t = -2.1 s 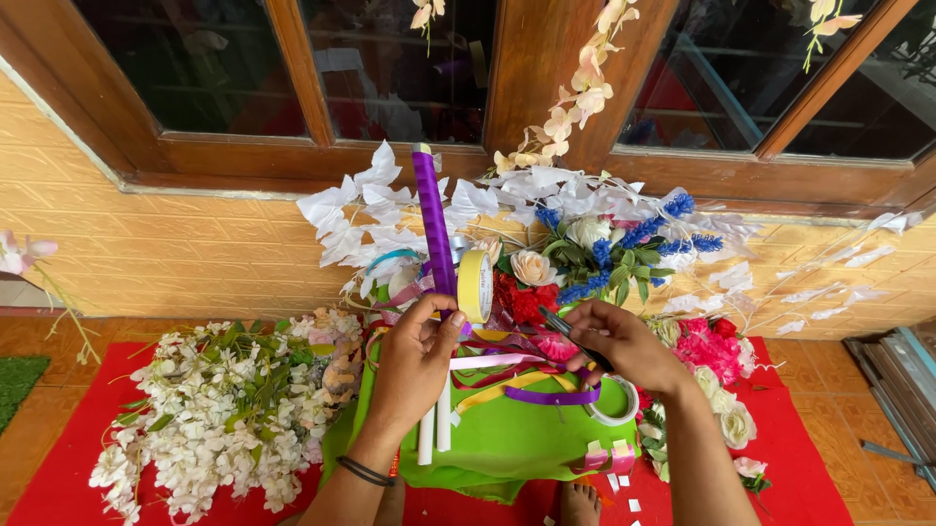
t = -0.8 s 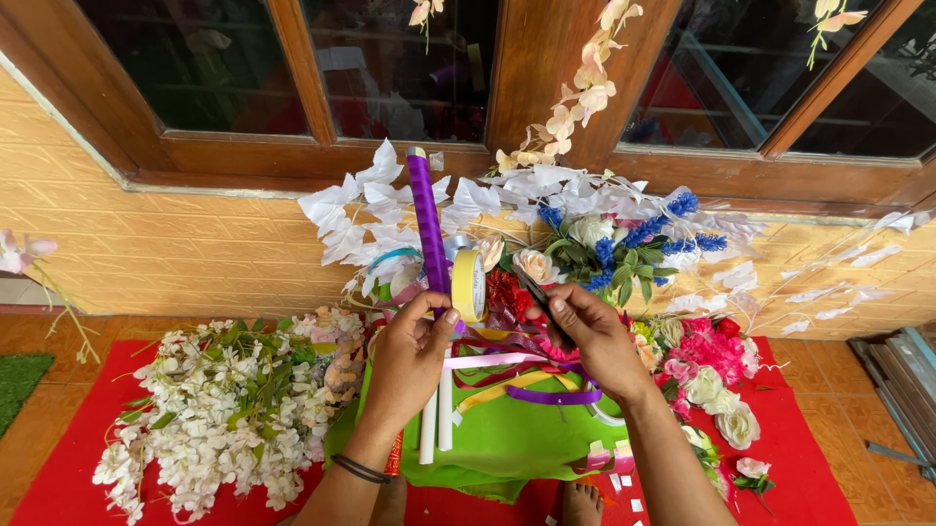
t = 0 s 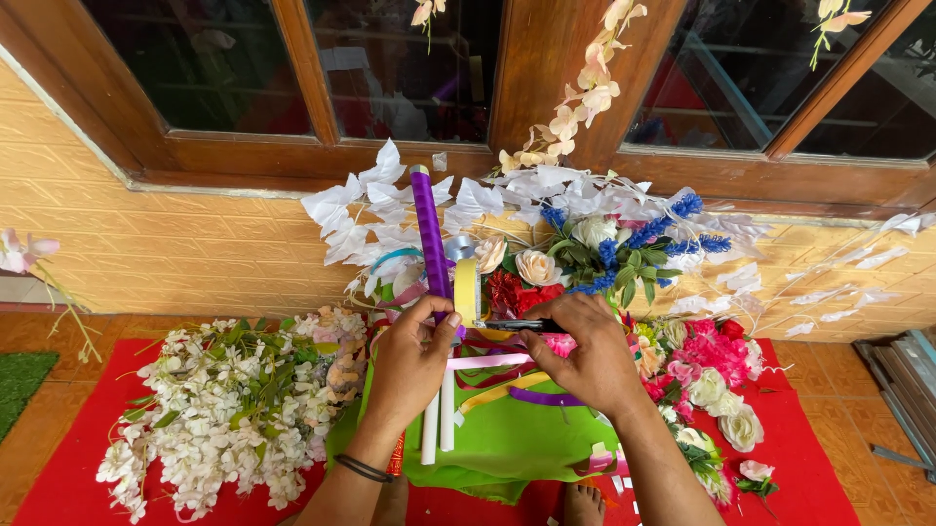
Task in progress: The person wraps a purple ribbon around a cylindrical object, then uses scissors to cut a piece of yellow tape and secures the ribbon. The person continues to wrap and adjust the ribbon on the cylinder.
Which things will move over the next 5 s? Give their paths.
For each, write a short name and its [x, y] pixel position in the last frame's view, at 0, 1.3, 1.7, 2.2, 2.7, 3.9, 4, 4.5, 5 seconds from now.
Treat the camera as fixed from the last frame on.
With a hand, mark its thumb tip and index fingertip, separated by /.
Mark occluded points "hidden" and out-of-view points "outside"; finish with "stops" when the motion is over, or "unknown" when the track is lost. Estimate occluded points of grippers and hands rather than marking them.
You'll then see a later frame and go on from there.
purple ribbon-wrapped cylinder: [433, 251] [436, 255] [435, 256] [437, 256] [437, 256] [450, 260] [451, 261] [455, 272] [469, 276]
yellow tape roll: [468, 292] [468, 294] [469, 295] [470, 296] [471, 297] [479, 308] [478, 309] [481, 319] [488, 333]
small black scissors: [524, 324] [523, 325] [525, 325] [528, 324] [528, 325] [528, 325] [529, 325] [515, 338] [514, 351]
left hand: [452, 317]/[454, 312] [452, 317]/[455, 314] [453, 320]/[455, 316] [456, 319]/[458, 315] [455, 319]/[458, 315] [465, 327]/[465, 322] [467, 328]/[465, 324] [466, 336]/[467, 332] [471, 351]/[466, 353]
right hand: [524, 336]/[527, 321] [524, 334]/[529, 322] [526, 333]/[529, 321] [528, 334]/[532, 320] [528, 333]/[531, 320] [525, 335]/[530, 322] [524, 336]/[529, 323] [509, 351]/[496, 319] [500, 362]/[483, 316]

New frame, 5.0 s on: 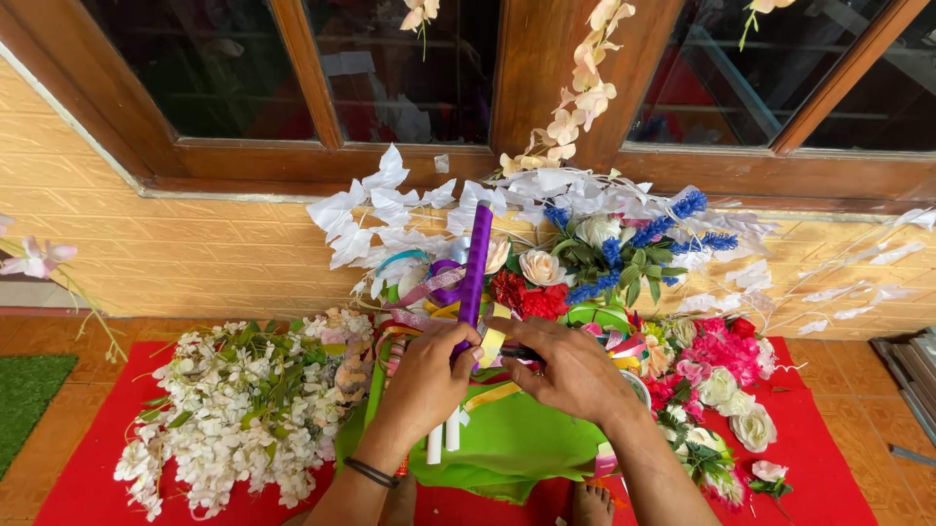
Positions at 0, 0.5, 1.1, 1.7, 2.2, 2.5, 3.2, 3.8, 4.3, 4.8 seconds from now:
purple ribbon-wrapped cylinder: [474, 278] [477, 275] [480, 271] [485, 270] [488, 272] [488, 271] [490, 270] [491, 270] [489, 275] [462, 259]
yellow tape roll: [493, 335] [496, 333] [498, 336] [500, 337] [503, 339] [502, 340] [502, 341] [501, 340] [495, 344] [487, 313]
small black scissors: [519, 352] [524, 351] [526, 351] [532, 353] [531, 353] [534, 353] [530, 353] [528, 353] [528, 349] [596, 302]
left hand: [477, 352]/[472, 355] [479, 351]/[475, 352] [479, 353]/[476, 352] [480, 353]/[481, 353] [482, 354]/[482, 350] [480, 354]/[481, 350] [481, 355]/[483, 352] [477, 355]/[482, 352] [477, 357]/[481, 354] [473, 334]/[471, 332]
right hand: [505, 364]/[488, 318] [512, 364]/[491, 320] [511, 364]/[492, 321] [513, 365]/[494, 323] [513, 365]/[496, 323] [513, 365]/[496, 323] [511, 364]/[498, 326] [506, 363]/[499, 331] [501, 355]/[497, 331] [586, 310]/[582, 295]

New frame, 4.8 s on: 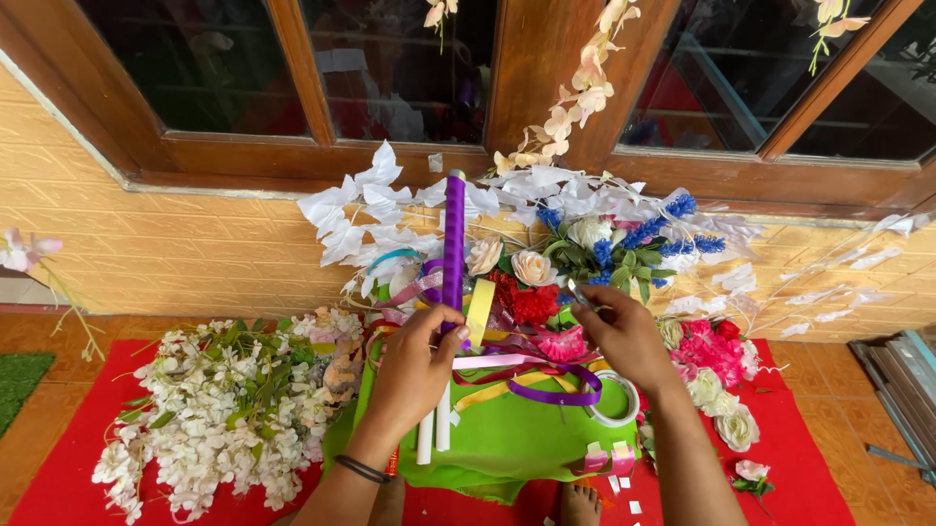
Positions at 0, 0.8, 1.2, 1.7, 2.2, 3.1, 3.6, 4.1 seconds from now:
purple ribbon-wrapped cylinder: [453, 257] [455, 253] [458, 254] [456, 256] [458, 258] [479, 268] [511, 288] [505, 272]
yellow tape roll: [478, 311] [482, 308] [485, 309] [541, 311] [602, 326] [592, 319] stops
small black scissors: [586, 302] [598, 379] stops
small piece of yellow tape: hidden hidden hidden hidden hidden [490, 334] [508, 351] [559, 318]
left hand: [464, 333]/[462, 331] [467, 325]/[468, 321] [472, 325]/[472, 321] [465, 323]/[469, 318] [469, 329]/[472, 321] [482, 339]/[487, 335] [495, 355]/[507, 347] [494, 352]/[502, 342]
right hand: [577, 309]/[572, 295] [599, 348]/[603, 352] [499, 344]/[487, 307] [551, 328]/[545, 295] [618, 336]/[611, 326] [505, 333]/[489, 315] [507, 348]/[499, 345] [562, 319]/[558, 311]

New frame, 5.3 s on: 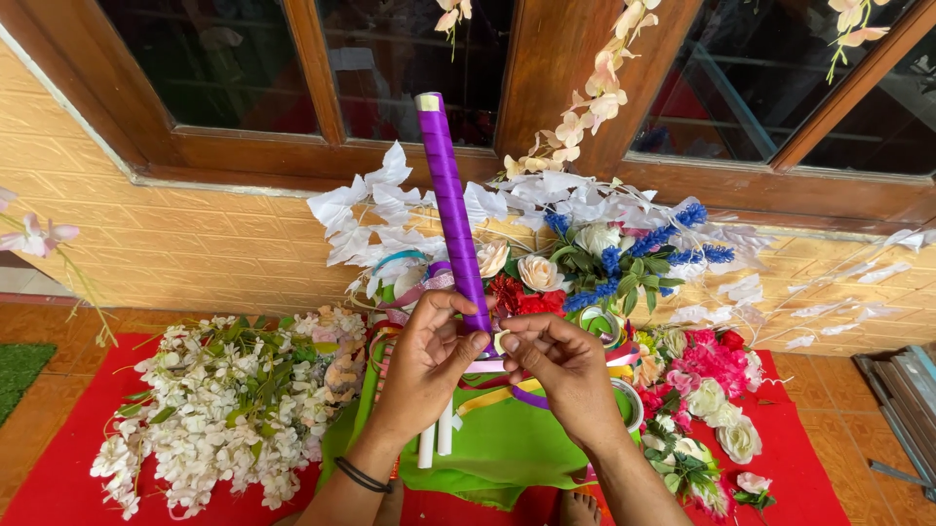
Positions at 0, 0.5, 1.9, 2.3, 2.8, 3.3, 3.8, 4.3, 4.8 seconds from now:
left hand: [486, 339]/[474, 317] [486, 338]/[472, 321] [497, 342]/[479, 327] [480, 335]/[476, 326] [493, 345]/[476, 330] [495, 348]/[479, 332] [488, 350]/[477, 330] [490, 347]/[476, 330] [499, 363]/[479, 329]
right hand: [509, 343]/[500, 330] [503, 341]/[498, 338] [500, 346]/[499, 342] [501, 340]/[500, 341] [500, 344]/[499, 342] [500, 342]/[497, 346] [495, 346]/[494, 347] [501, 345]/[498, 349] [505, 350]/[503, 350]

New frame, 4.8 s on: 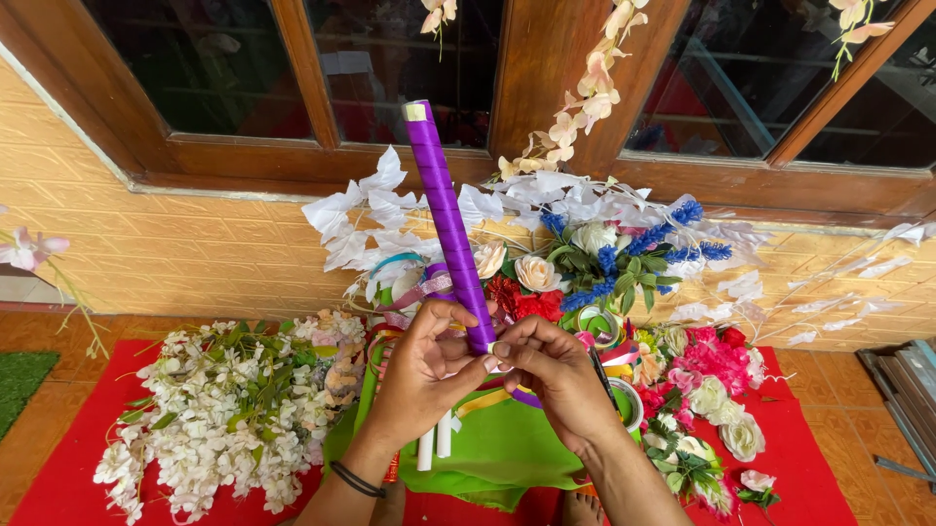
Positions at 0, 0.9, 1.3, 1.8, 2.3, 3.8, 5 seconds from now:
purple ribbon-wrapped cylinder: [450, 229] [452, 229] [454, 229] [447, 238] [456, 249] [462, 351] [469, 297]
left hand: [495, 364]/[474, 330] [493, 368]/[471, 329] [493, 368]/[474, 328] [479, 343]/[465, 320] [480, 344]/[470, 321] [384, 298]/[380, 269] [392, 294]/[362, 271]
right hand: [502, 351]/[500, 351] [502, 349]/[501, 342] [504, 343]/[503, 345] [490, 365]/[495, 351] [489, 355]/[496, 353] [490, 377]/[467, 362] [575, 293]/[561, 287]

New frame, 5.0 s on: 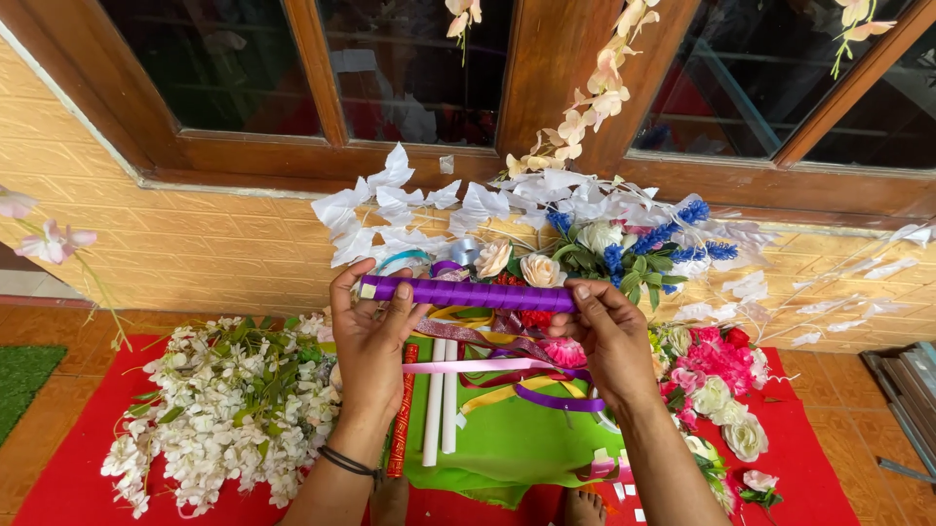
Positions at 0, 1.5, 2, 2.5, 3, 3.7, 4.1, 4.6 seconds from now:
purple ribbon-wrapped cylinder: [475, 295] [493, 305] [494, 301] [495, 301] [500, 302] [494, 304] [498, 302] [506, 304]
left hand: [399, 291]/[369, 268] [419, 293]/[408, 281] [411, 292]/[399, 281] [432, 299]/[404, 284] [438, 301]/[407, 282] [425, 293]/[397, 283] [409, 293]/[404, 286] [402, 292]/[420, 298]
right hand: [581, 292]/[566, 286] [604, 283]/[576, 305] [588, 294]/[579, 288] [585, 292]/[580, 291] [579, 294]/[583, 290] [573, 296]/[580, 289] [584, 290]/[582, 289] [591, 292]/[592, 288]

